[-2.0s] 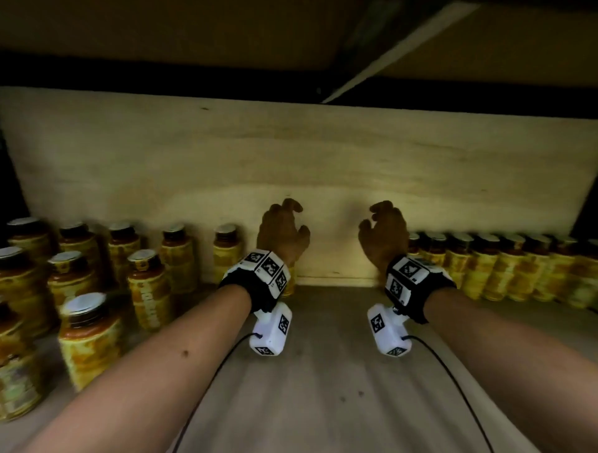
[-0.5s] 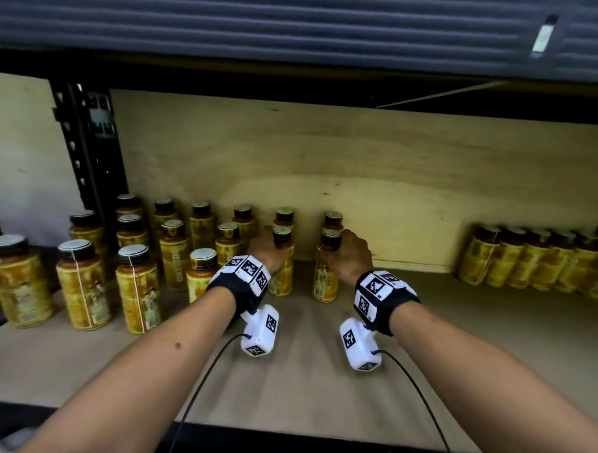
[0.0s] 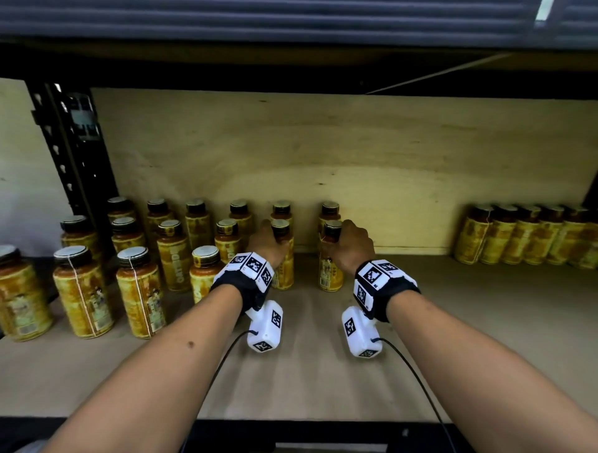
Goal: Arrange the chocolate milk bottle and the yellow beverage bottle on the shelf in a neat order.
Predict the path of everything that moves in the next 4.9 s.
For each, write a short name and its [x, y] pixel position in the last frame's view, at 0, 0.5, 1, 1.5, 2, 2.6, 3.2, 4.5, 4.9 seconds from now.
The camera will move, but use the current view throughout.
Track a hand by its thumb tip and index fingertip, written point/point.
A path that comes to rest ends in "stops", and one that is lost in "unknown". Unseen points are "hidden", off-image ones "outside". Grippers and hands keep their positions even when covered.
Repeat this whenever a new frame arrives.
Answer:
yellow beverage bottle with dark cap: [331, 257] [330, 256] [336, 243] stops
yellow beverage bottle with dark cap: [472, 234] [472, 234] [472, 234] [472, 234] [471, 237] [382, 293] [268, 297] [266, 298] [264, 293]
yellow beverage bottle with dark cap: [497, 234] [497, 234] [497, 234] [497, 234] [496, 239] [422, 305] [334, 296] [335, 294] [333, 272]
left hand: [286, 240]/[276, 229] [283, 238]/[274, 230] [293, 215]/[283, 192] [449, 232]/[444, 221] [487, 233]/[477, 219] [396, 293]/[391, 268] [279, 288]/[256, 259] [286, 286]/[262, 267] [293, 252]/[258, 226]
right hand: [322, 243]/[340, 232] [321, 245]/[340, 233] [333, 235]/[358, 223] [492, 228]/[500, 224] [493, 239]/[502, 227] [417, 290]/[412, 268] [320, 273]/[340, 269] [324, 267]/[346, 267] [338, 246]/[368, 241]

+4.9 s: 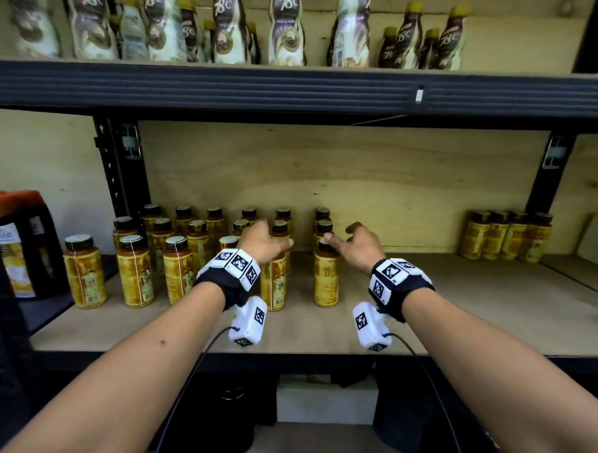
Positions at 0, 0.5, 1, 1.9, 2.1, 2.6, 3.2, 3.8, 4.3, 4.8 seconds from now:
yellow beverage bottle with dark cap: [474, 234] [474, 234] [472, 237] [412, 238] [366, 227] [357, 225] [361, 230] stops
yellow beverage bottle with dark cap: [494, 235] [494, 235] [492, 236] [433, 239] [386, 235] [392, 234] [397, 234] [399, 228] stops
yellow beverage bottle with dark cap: [513, 236] [513, 236] [513, 236] [513, 236] [513, 236] [513, 236] [513, 236] [513, 236] [513, 238] [485, 252]
yellow beverage bottle with dark cap: [534, 238] [534, 238] [534, 238] [534, 238] [534, 238] [534, 238] [534, 238] [534, 238] [536, 241] [511, 257]
left hand: [294, 239]/[267, 222] [431, 220]/[419, 213] [484, 233]/[477, 230] [422, 217]/[415, 217] [373, 214]/[370, 217] [364, 217]/[358, 216] [370, 215]/[357, 212] [476, 217]/[469, 213] [526, 225]/[520, 222] [507, 245]/[495, 238]
right hand: [326, 233]/[349, 232] [454, 229]/[466, 225] [494, 227]/[497, 220] [424, 229]/[430, 221] [381, 225]/[387, 217] [388, 226]/[399, 217] [392, 225]/[407, 215] [526, 227]/[538, 226] [539, 242]/[541, 233] [508, 259]/[513, 246]

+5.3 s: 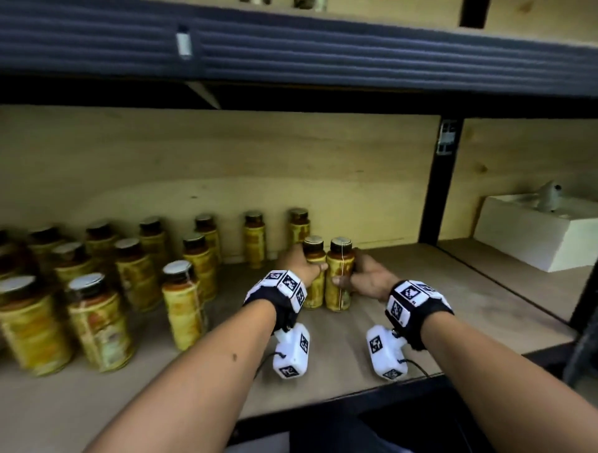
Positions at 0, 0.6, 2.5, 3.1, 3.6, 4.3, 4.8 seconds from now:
yellow beverage bottle with dark cap: [254, 239] [254, 239] hidden hidden [264, 224] [262, 222] [258, 226]
yellow beverage bottle with dark cap: [314, 272] [273, 262] [267, 265] stops
yellow beverage bottle with dark cap: [339, 274] [308, 260] [308, 263] [308, 263] [307, 258] [304, 234] [304, 234]
left hand: [325, 262]/[315, 254] [281, 253]/[269, 245] unknown
right hand: [325, 284]/[340, 259] [300, 264]/[314, 248] [295, 227]/[302, 209] [316, 224]/[325, 202] [306, 261]/[308, 237] [294, 232]/[307, 204] [266, 258]/[269, 224]

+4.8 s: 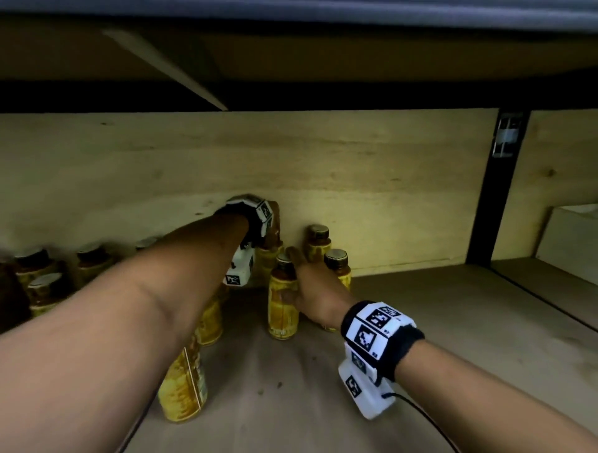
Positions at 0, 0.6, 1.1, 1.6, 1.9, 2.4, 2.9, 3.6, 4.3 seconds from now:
yellow beverage bottle with dark cap: [59, 359] [59, 359] [59, 359] [59, 359] [59, 359] [59, 359] [101, 362] [124, 348] [124, 347]
yellow beverage bottle with dark cap: [183, 381] [183, 381] [183, 381] [183, 381] [183, 381] [183, 381] [147, 384] [162, 375] [155, 386]
yellow beverage bottle with dark cap: [337, 270] [337, 270] [338, 309] [337, 300] [336, 297] [335, 289] stops
right hand: [280, 292]/[284, 248] [323, 267]/[345, 237] [320, 287]/[343, 268] [321, 292]/[337, 270] [322, 294]/[343, 270] [238, 345]/[269, 320] [164, 391]/[205, 362] [176, 381]/[214, 354] [172, 392]/[214, 359]

